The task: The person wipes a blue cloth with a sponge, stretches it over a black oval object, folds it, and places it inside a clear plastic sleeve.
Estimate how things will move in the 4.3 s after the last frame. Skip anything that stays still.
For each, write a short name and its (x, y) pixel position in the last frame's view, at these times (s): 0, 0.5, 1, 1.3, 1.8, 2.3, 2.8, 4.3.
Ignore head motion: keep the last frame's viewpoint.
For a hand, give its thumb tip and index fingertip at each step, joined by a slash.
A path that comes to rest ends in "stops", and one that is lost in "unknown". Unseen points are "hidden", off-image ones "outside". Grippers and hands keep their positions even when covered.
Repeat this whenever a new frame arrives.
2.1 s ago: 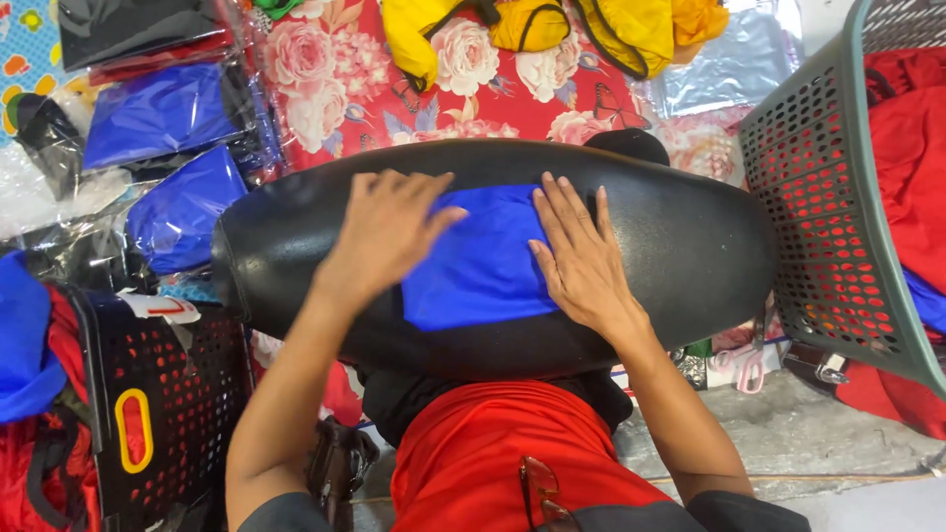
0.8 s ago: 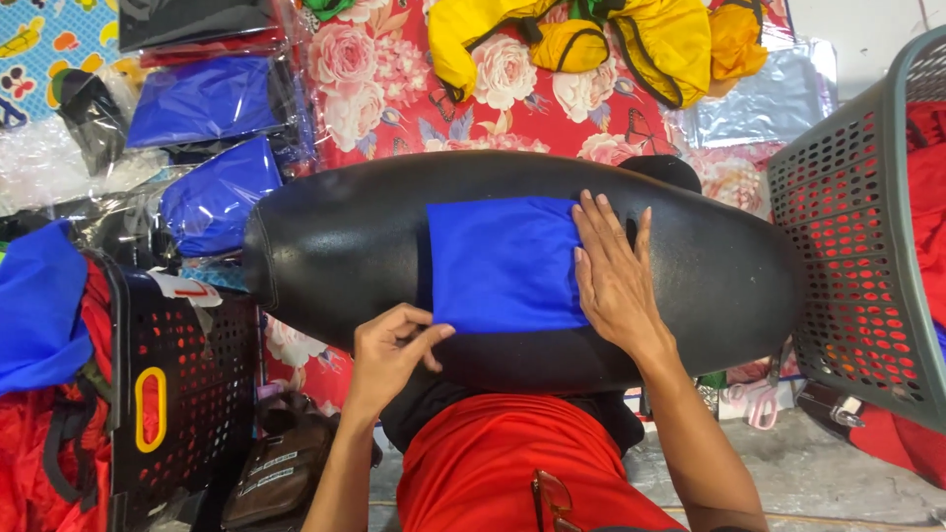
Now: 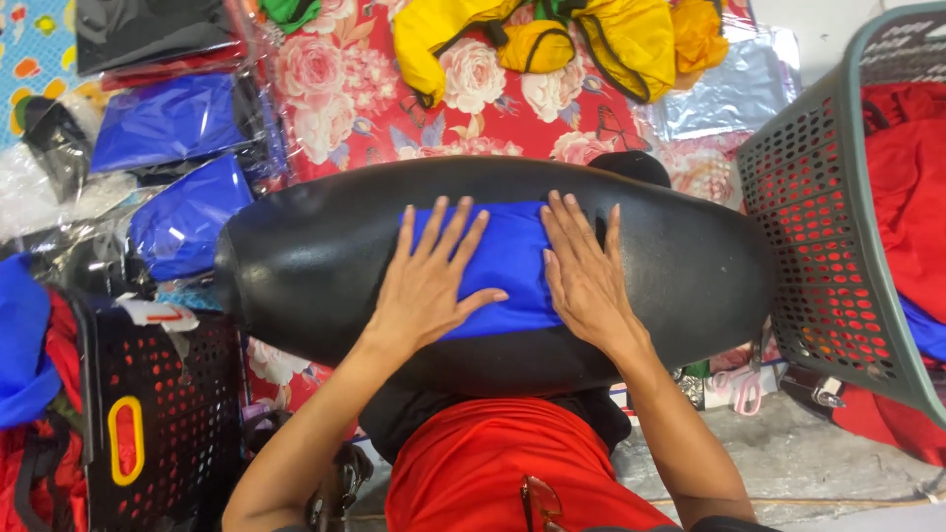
left hand: (505, 297)/(486, 215) (505, 302)/(486, 216) (551, 290)/(542, 212) (550, 286)/(542, 209) (552, 287)/(545, 213) (526, 280)/(521, 205) (480, 252)/(476, 188) (497, 277)/(486, 208)

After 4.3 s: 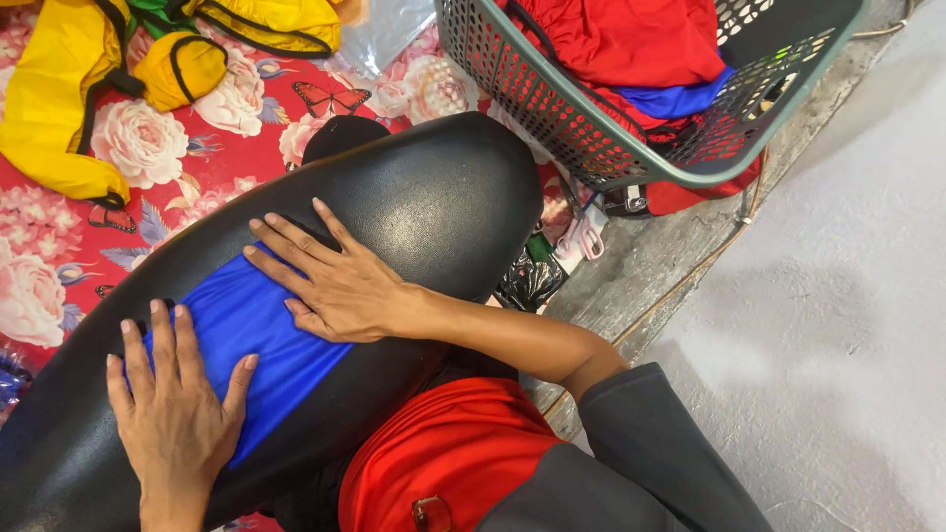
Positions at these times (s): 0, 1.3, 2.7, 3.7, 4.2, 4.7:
blue folded cloth with elastic cuff: (259, 340) (261, 346) (298, 320) (306, 311) stops
left hand: (251, 356)/(178, 306) (263, 284)/(225, 243) (325, 245)/(319, 234) (69, 253)/(59, 240) (71, 269)/(56, 252) (69, 265)/(56, 248)
right hand: (286, 303)/(246, 251) (316, 283)/(293, 240) (310, 280)/(312, 228) (376, 60)/(370, 52) (340, 58)/(341, 63) (342, 74)/(357, 65)

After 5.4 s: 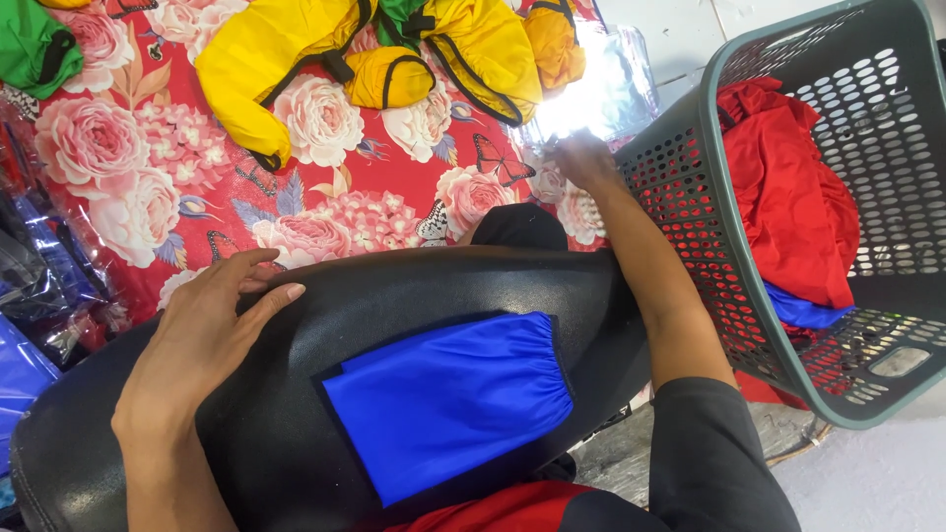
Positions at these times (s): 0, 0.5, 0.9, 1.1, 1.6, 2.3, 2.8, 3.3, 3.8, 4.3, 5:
blue folded cloth with elastic cuff: (451, 402) (451, 402) (451, 402) (451, 402) (451, 402) (451, 402) (451, 402) (451, 402) (451, 402) (456, 404) (513, 399)
clear plastic sleeve: (588, 89) (588, 89) (590, 91) (588, 90) (577, 103) (248, 277) outside outside outside outside outside
left hand: (298, 293)/(281, 261) (295, 293)/(279, 259) (295, 293)/(278, 259) (294, 293)/(274, 259) (289, 292)/(270, 261) (101, 372)/(115, 261) outside outside outside outside outside
right hand: (566, 151)/(566, 154) (545, 148)/(572, 161) (563, 148)/(566, 157) (583, 126)/(581, 127) (621, 84)/(614, 78) outside/(177, 505) (209, 511)/(221, 401) outside outside/(313, 457) (521, 410)/(538, 363) (581, 411)/(585, 364)

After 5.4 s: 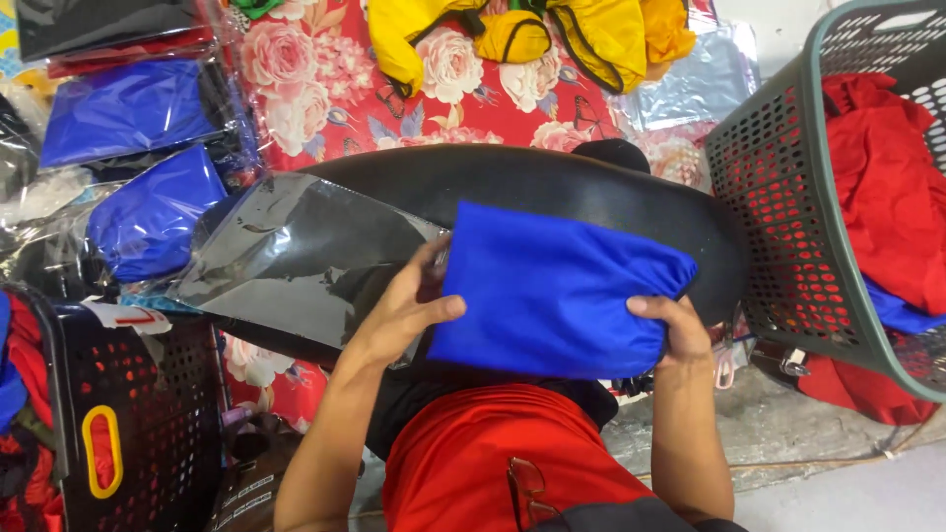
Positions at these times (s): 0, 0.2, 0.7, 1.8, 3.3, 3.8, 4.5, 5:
blue folded cloth with elastic cuff: (559, 293) (537, 309) (530, 333) (538, 318) (491, 318) stops
clear plastic sleeve: (310, 259) (310, 259) (310, 259) (300, 248) (292, 253) (301, 253) (287, 259) (287, 256)
left hand: (469, 307)/(462, 237) (486, 301)/(481, 272) (473, 310)/(470, 288) (376, 304)/(381, 290) (377, 304)/(374, 302) (374, 299)/(371, 304) (391, 270)/(379, 254) (400, 265)/(387, 253)
right hand: (626, 305)/(628, 261) (612, 309)/(608, 276) (607, 314)/(589, 293) (608, 310)/(600, 287) (555, 310)/(544, 288) (551, 312)/(546, 273) (543, 320)/(539, 277) (543, 321)/(540, 278)

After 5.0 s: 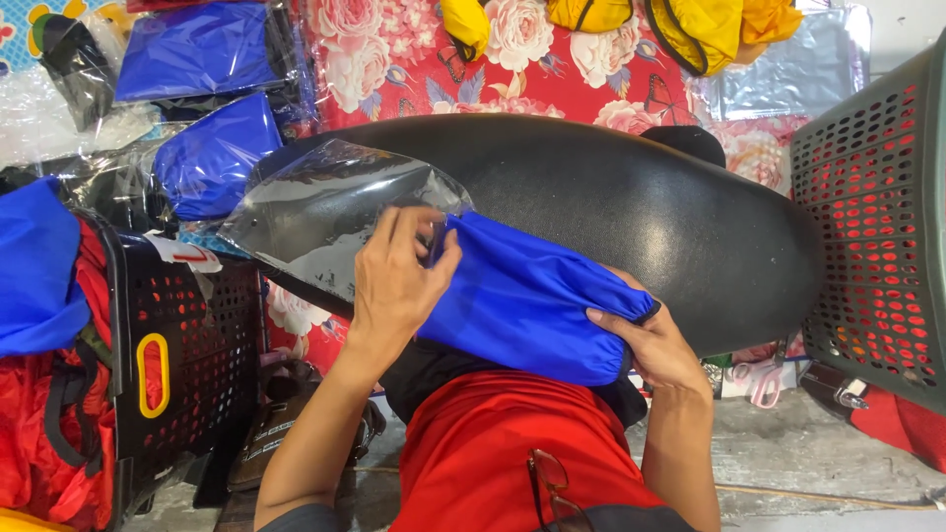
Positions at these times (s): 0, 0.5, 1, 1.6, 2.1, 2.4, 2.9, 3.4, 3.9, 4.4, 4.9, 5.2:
blue folded cloth with elastic cuff: (528, 300) (534, 302) (536, 301) (535, 292) (532, 282) (531, 283) (527, 282) (526, 285) (518, 285) (518, 280) (523, 267) (513, 262)
clear plastic sleeve: (340, 216) (355, 217) (361, 221) (351, 229) (351, 233) (352, 238) (365, 236) (362, 224) (354, 220) (358, 215) (372, 205) (367, 200)
left hand: (448, 237)/(437, 223) (460, 236)/(463, 238) (467, 254)/(459, 236) (409, 319)/(410, 316) (394, 332)/(393, 328) (399, 332)/(393, 341) (445, 335)/(443, 351) (422, 318)/(404, 319) (408, 303)/(412, 305) (414, 283)/(415, 284) (438, 274)/(416, 257) (430, 260)/(422, 247)
right hand: (586, 312)/(589, 268) (585, 314)/(587, 265) (586, 300)/(587, 262) (591, 301)/(596, 262) (587, 294)/(592, 283) (583, 294)/(590, 269) (578, 302)/(587, 264) (580, 301)/(589, 263) (573, 305)/(586, 265) (573, 301)/(585, 262) (576, 291)/(592, 256) (566, 285)/(580, 250)

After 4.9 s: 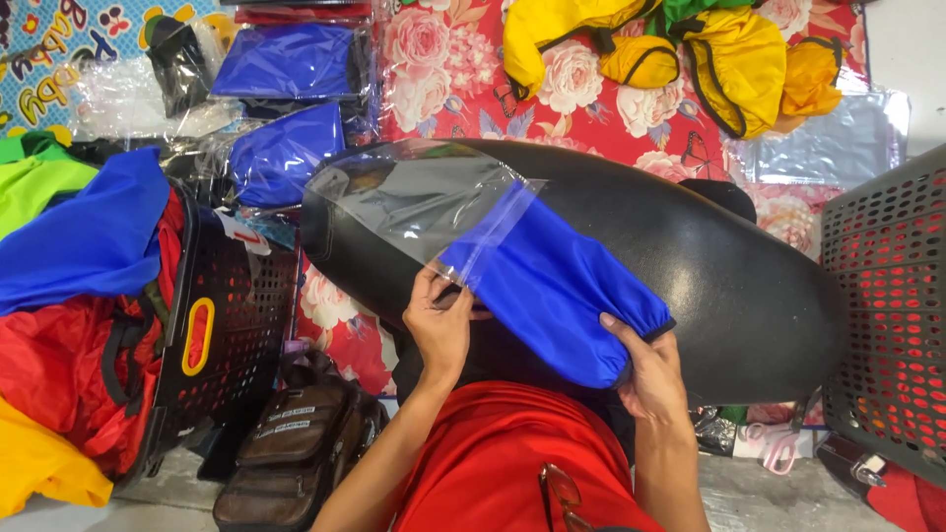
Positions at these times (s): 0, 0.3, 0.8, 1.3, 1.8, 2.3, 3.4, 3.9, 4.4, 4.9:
blue folded cloth with elastic cuff: (553, 287) (544, 280) (542, 281) (549, 293) (559, 300) (557, 302) (533, 262) (522, 263) (522, 269) (532, 270)
clear plastic sleeve: (426, 210) (422, 205) (414, 210) (423, 203) (439, 200) (457, 203) (445, 192) (422, 207) (428, 216) (429, 212)
left hand: (474, 280)/(456, 263) (468, 267)/(463, 255) (470, 287)/(471, 281) (509, 265)/(495, 202) (508, 222)/(511, 216) (533, 260)/(533, 256) (437, 251)/(435, 254) (470, 285)/(471, 290) (455, 268)/(445, 254) (518, 288)/(491, 249)
right hand: (601, 315)/(619, 286) (592, 307)/(609, 278) (588, 312)/(606, 281) (591, 326)/(599, 293) (601, 337)/(589, 308) (604, 330)/(610, 288) (581, 297)/(598, 267) (573, 300)/(584, 275) (567, 307)/(580, 271) (593, 286)/(590, 268)

